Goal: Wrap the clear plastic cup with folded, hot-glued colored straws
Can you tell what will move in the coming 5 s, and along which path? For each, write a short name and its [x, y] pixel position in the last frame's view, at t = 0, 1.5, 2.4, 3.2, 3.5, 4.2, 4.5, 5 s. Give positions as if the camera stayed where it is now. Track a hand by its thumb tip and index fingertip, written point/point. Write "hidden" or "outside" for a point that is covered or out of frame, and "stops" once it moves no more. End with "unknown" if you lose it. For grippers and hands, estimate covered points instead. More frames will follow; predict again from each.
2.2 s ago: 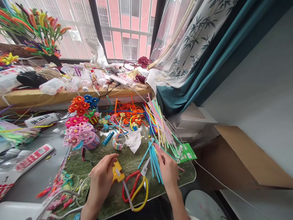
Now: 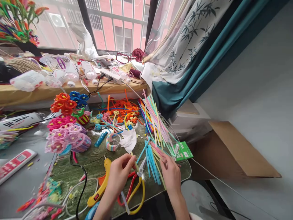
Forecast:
pale yellow straw: [135, 163] [114, 170] [109, 169] [109, 172] [110, 172] [105, 170] [108, 167] [111, 162]
left hand: [137, 157]/[136, 166] [109, 173]/[116, 169] [103, 177]/[105, 195] [103, 179]/[101, 205] [105, 179]/[102, 204] [108, 174]/[106, 167] [105, 173]/[106, 165] [106, 172]/[106, 162]
right hand: [163, 160]/[161, 157] [137, 158]/[135, 159] [105, 168]/[105, 169] [104, 169]/[102, 171] [105, 170]/[103, 172] [104, 160]/[105, 164] [107, 158]/[106, 163] [110, 154]/[110, 160]

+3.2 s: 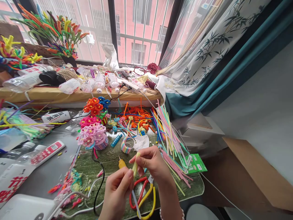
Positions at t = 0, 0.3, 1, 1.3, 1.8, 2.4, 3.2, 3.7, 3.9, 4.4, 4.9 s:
pale yellow straw: [136, 164] [136, 164] [131, 163] [133, 161] [134, 158] [135, 156] [135, 155] [136, 155] [135, 156] [136, 156] [132, 161]
left hand: [132, 169]/[127, 192] [133, 169]/[127, 192] [132, 168]/[130, 161] [130, 166]/[130, 160] [129, 166]/[129, 157] [129, 163]/[128, 157] [127, 163]/[130, 157] [131, 159]/[132, 160] [131, 157]/[131, 164] [130, 158]/[128, 156] [131, 161]/[132, 159]
right hand: [135, 159]/[130, 163] [135, 161]/[130, 164] [132, 153]/[131, 158] [133, 153]/[131, 157] [136, 150]/[133, 156] [139, 148]/[136, 156] [140, 149]/[138, 151] [143, 146]/[140, 150] [141, 148]/[140, 152] [142, 153]/[142, 155] [135, 162]/[133, 170]

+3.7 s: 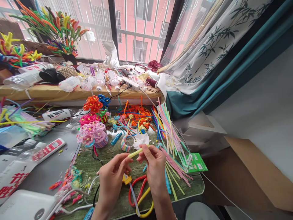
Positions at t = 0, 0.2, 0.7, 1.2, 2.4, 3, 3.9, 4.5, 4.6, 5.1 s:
pale yellow straw: [135, 153] [134, 154] [134, 155] [130, 160] [130, 165] [130, 165] [136, 164] [138, 170] [138, 170] [138, 173]
left hand: [129, 158]/[131, 159] [130, 156]/[130, 162] [128, 157]/[127, 155] [130, 160]/[131, 158] [128, 165]/[129, 164] [128, 163]/[128, 165] [133, 157]/[133, 156] [133, 161]/[132, 165] stops
right hand: [142, 145]/[139, 149] [140, 147]/[138, 151] [141, 152]/[141, 154] [133, 161]/[132, 169] [132, 169]/[132, 175] [132, 169]/[130, 176] [132, 164]/[133, 169] [133, 169]/[134, 175] stops

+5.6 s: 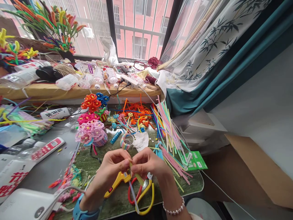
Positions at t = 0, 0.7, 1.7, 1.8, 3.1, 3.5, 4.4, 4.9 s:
pale yellow straw: [136, 173] [132, 154] [132, 158] [133, 158] [132, 157] [132, 154] [131, 150] [126, 145]
left hand: [131, 162]/[130, 165] [131, 153]/[130, 156] [132, 158]/[131, 162] [132, 158]/[132, 162] [133, 158]/[133, 161] [132, 155]/[132, 157] [129, 154]/[132, 153] [127, 146]/[125, 147]
right hand: [131, 171]/[130, 175] [130, 157]/[133, 162] [134, 159]/[137, 166] [134, 158]/[136, 166] [134, 158]/[133, 166] [132, 155]/[132, 161] [132, 152]/[129, 156] [126, 148]/[125, 151]

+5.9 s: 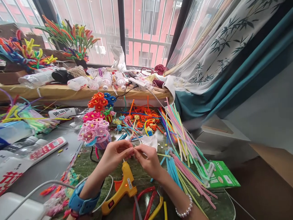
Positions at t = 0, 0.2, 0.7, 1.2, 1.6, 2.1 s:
left hand: [136, 150]/[133, 152] [136, 150]/[133, 153] [134, 150]/[132, 152] [132, 149]/[133, 148] [135, 153]/[135, 147] [131, 147]/[130, 144]
right hand: [133, 151]/[132, 157] [134, 152]/[132, 157] [132, 153]/[130, 157] [133, 151]/[132, 155] [138, 147]/[139, 147] [139, 149]/[139, 144]

